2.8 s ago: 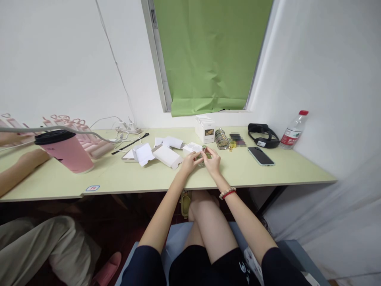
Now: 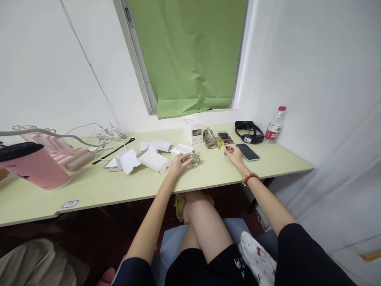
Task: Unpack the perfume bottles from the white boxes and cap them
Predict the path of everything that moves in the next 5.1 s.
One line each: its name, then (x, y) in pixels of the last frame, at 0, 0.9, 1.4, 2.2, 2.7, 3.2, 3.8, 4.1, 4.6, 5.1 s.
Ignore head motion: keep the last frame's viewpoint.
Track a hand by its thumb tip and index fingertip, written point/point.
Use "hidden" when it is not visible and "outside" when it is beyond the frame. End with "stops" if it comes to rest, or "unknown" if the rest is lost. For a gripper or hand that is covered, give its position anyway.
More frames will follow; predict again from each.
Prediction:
round glass perfume bottle: (193, 160) (193, 161) (193, 160) (193, 160) (196, 159) (207, 154) (210, 152) (211, 150) stops
left hand: (192, 158)/(191, 156) (193, 158)/(191, 156) (193, 159)/(191, 157) (193, 159)/(191, 155) (193, 162)/(193, 151) (205, 157)/(201, 146) (210, 161)/(210, 159) (211, 162)/(213, 154) (213, 161)/(211, 149) (213, 161)/(210, 149)
right hand: (225, 150)/(226, 149) (225, 150)/(225, 150) (220, 152)/(221, 151) (223, 153)/(220, 151) (220, 153)/(219, 153) (220, 153)/(221, 154) (220, 155)/(221, 156) (220, 155)/(220, 155) (220, 154)/(220, 153) (216, 157)/(213, 149)

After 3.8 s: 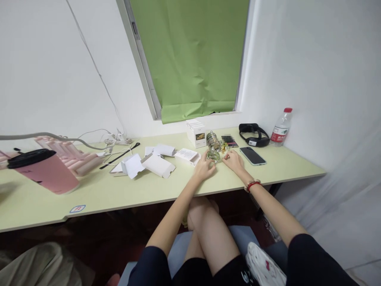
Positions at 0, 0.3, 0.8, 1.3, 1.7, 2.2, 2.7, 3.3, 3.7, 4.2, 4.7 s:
round glass perfume bottle: (214, 156) (215, 154) (216, 152) (216, 152) (216, 151) stops
left hand: (214, 165)/(215, 163) (215, 166)/(217, 158) (217, 165)/(215, 152) (217, 164)/(214, 152) (218, 164)/(214, 152) (218, 164)/(215, 152) (218, 164)/(215, 151) (211, 160)/(209, 152) (218, 165)/(216, 154) (218, 164)/(216, 154) (217, 162)/(213, 156)
right hand: (224, 158)/(226, 159) (224, 158)/(225, 159) (225, 158)/(225, 156) (220, 161)/(217, 153) (219, 161)/(218, 151) (219, 161)/(219, 151) stops

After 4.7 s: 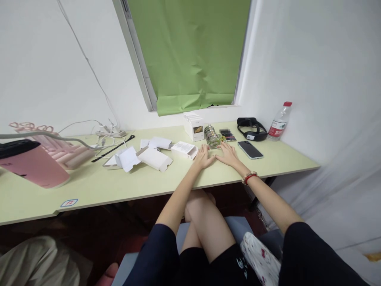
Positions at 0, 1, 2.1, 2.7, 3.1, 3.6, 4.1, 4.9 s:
left hand: (214, 156)/(210, 150) (215, 155)/(212, 150) (215, 155)/(210, 147) (215, 155)/(210, 147) (215, 155)/(210, 147) (209, 154)/(210, 149) (187, 153)/(180, 147) (185, 156)/(192, 150)
right hand: (216, 155)/(217, 148) (216, 155)/(217, 148) (216, 155)/(217, 148) (216, 154)/(217, 148) (216, 154)/(218, 147) (218, 152)/(217, 147) (195, 158)/(192, 155) (193, 158)/(194, 149)

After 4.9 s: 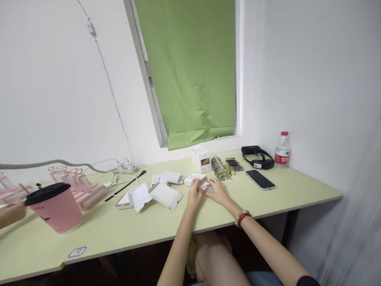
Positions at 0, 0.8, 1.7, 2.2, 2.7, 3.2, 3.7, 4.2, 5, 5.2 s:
white perfume box with green picture: (205, 186) (206, 180) (199, 183) (205, 185) (207, 186) (207, 186) (207, 186) (208, 187) (196, 165) (198, 164)
white cardboard insert: hidden (205, 178) (208, 175) (199, 176) (172, 180) (173, 189) stops
left hand: (198, 189)/(204, 182) (206, 185)/(202, 177) (202, 186)/(196, 176) (197, 186)/(200, 176) (190, 184)/(177, 177) (197, 191)/(200, 180) (202, 188)/(203, 182) (204, 188)/(209, 189) (195, 171)/(194, 161) (197, 165)/(197, 159)
right hand: (206, 191)/(205, 181) (212, 180)/(209, 182) (225, 175)/(223, 174) (212, 187)/(208, 187) (213, 186)/(210, 187) (214, 185)/(212, 185) (214, 190)/(209, 186) (210, 191)/(207, 187) (200, 168)/(195, 164) (205, 166)/(201, 162)

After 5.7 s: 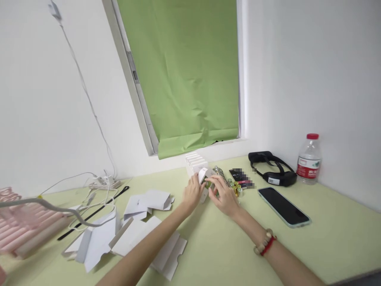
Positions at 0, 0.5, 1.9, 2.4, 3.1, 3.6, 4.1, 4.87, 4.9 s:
round glass perfume bottle: (226, 193) (226, 193) (226, 193) (226, 193) (226, 193) (225, 194) (223, 199) (200, 218) (200, 218)
white cardboard insert: (149, 230) (149, 230) (149, 230) (149, 230) (142, 207) (144, 204) stops
white cardboard insert: (170, 256) (170, 256) (170, 256) (170, 256) (158, 195) (160, 203) (155, 200) (160, 198) (160, 198)
flat white cardboard sleeve: (130, 238) (130, 238) (130, 238) (130, 238) (132, 220) (134, 218) stops
right hand: (211, 189)/(206, 181) (216, 186)/(212, 179) (213, 190)/(209, 192) (212, 194)/(208, 196) (205, 205)/(202, 209) (221, 187)/(219, 186) (220, 193)/(217, 192) (202, 210)/(198, 207) (202, 208)/(199, 208)

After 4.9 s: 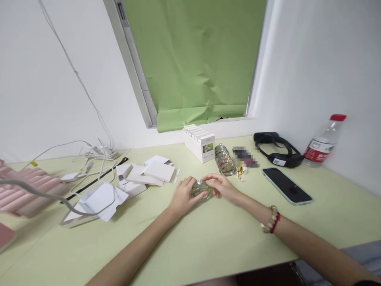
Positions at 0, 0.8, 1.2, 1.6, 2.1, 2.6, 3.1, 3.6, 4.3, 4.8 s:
small spray pump: hidden hidden hidden (217, 183) (218, 181) (208, 176) (206, 179) stops
left hand: (206, 191)/(199, 187) (201, 191)/(198, 179) (201, 191)/(198, 180) (202, 192)/(198, 180) (199, 187)/(198, 181) (203, 192)/(205, 182) stops
right hand: (206, 183)/(202, 182) (213, 188)/(214, 185) (219, 184)/(223, 180) (218, 185)/(215, 183) (220, 184)/(215, 183) (210, 178)/(205, 174) (207, 182)/(203, 178) stops

